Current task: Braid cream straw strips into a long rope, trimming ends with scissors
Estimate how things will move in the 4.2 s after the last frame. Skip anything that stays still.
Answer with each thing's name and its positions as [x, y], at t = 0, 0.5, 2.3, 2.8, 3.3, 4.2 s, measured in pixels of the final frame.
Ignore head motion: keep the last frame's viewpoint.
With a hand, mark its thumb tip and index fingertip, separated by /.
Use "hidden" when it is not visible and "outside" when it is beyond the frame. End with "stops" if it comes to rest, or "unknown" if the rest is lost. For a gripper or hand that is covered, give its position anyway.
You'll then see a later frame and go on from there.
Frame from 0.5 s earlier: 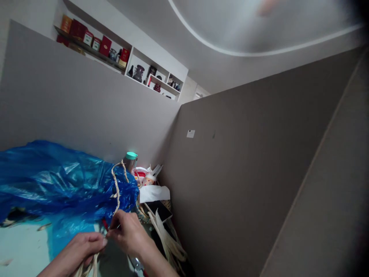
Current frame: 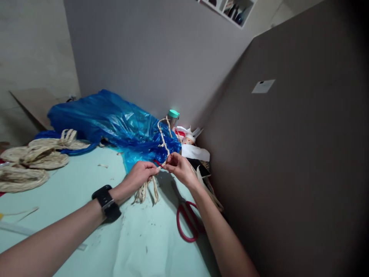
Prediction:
braided cream straw rope: [165, 146] [166, 149] [164, 147] [170, 157] [172, 152] [169, 152]
red string: [159, 164] hidden [170, 158] hidden hidden [174, 161]
left hand: [161, 169]/[156, 176] [161, 169]/[160, 170] [159, 163]/[159, 166] [155, 159]/[155, 160] [154, 178]/[152, 181] [167, 140]/[166, 139]
right hand: [164, 166]/[169, 162] [161, 166]/[168, 162] [163, 158]/[162, 163] unknown

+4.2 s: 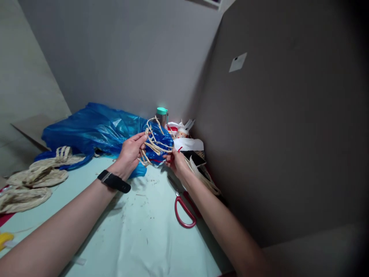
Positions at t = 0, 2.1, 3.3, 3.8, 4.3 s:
braided cream straw rope: [159, 149] [153, 138] [161, 145] [161, 145] [157, 143]
red string: [167, 157] [145, 151] [134, 154] [148, 160] hidden
left hand: [152, 139]/[153, 137] [150, 161]/[151, 165] [146, 160]/[147, 161] unknown
right hand: [172, 147]/[168, 151] [137, 138]/[143, 131] [148, 165]/[139, 163] [155, 163]/[151, 165] [150, 160]/[150, 163]

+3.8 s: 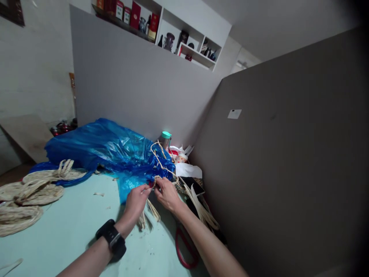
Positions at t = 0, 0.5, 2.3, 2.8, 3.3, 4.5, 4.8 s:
red string: [151, 184] hidden [146, 190] [141, 186] [155, 186] [155, 179] [154, 177]
right hand: [157, 188]/[153, 190] [153, 185]/[152, 187] [149, 185]/[150, 184] [147, 188]/[148, 189] [158, 188]/[157, 190] [156, 207]/[151, 215] [152, 203]/[146, 210]

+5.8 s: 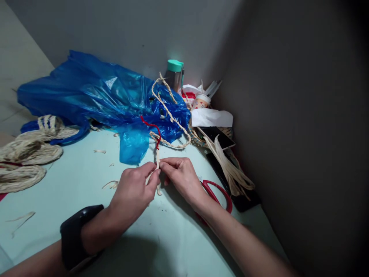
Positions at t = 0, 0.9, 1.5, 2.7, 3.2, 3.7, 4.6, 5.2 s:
braided cream straw rope: [179, 126] [178, 125] [178, 126] [176, 125] [176, 126] [176, 126] [170, 124] [170, 126]
red-handled scissors: [216, 195] [216, 195] [216, 195] [216, 195] [216, 195] [216, 195] [196, 207] [181, 211]
red string: [156, 128] [152, 130] [154, 130] [151, 128] [152, 129] [152, 130] [147, 129] [146, 127]
left hand: [159, 171]/[158, 182] [163, 167]/[162, 169] [159, 166]/[158, 171] [159, 168]/[158, 170] [159, 167]/[158, 170] [157, 168]/[151, 174] [157, 167]/[152, 171] [156, 165]/[155, 169]
right hand: [162, 164]/[159, 176] [160, 167]/[155, 176] [165, 171]/[164, 177] [159, 171]/[159, 176] [165, 168]/[162, 167] [171, 154]/[166, 154] [189, 203]/[191, 180] [167, 212]/[175, 196]

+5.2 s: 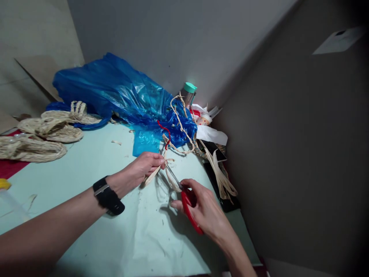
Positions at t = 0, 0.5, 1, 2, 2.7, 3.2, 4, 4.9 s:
red-handled scissors: [187, 200] [186, 197] [185, 197] [180, 199] [174, 193] [173, 191] [194, 193] [219, 193]
right hand: [175, 200]/[180, 190] [174, 195]/[181, 189] [169, 194]/[179, 188] [167, 193]/[177, 193] [168, 187]/[172, 187] [176, 189]/[173, 186] [200, 195]/[195, 191] [163, 162]/[164, 174]

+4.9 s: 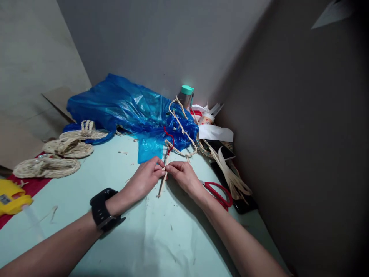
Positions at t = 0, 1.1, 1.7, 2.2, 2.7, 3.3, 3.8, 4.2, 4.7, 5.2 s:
loose cream straw strips: [232, 178] [232, 178] [232, 178] [232, 178] [232, 178] [217, 152] [232, 166] [231, 163] [235, 150] [185, 165]
left hand: [166, 171]/[165, 169] [173, 166]/[171, 170] [170, 168]/[166, 175] [168, 169]/[166, 175] [169, 170]/[166, 178] [171, 168]/[166, 176] [171, 169]/[167, 174] [172, 169]/[167, 174] [173, 169]/[167, 175] [171, 170]/[171, 176]
right hand: [167, 166]/[169, 178] [168, 169]/[167, 179] [172, 174]/[171, 180] [173, 172]/[174, 182] [173, 176]/[173, 185] [215, 154]/[219, 156] [233, 155]/[229, 154] [236, 153]/[234, 151] [243, 147]/[237, 146] [193, 162]/[190, 163]

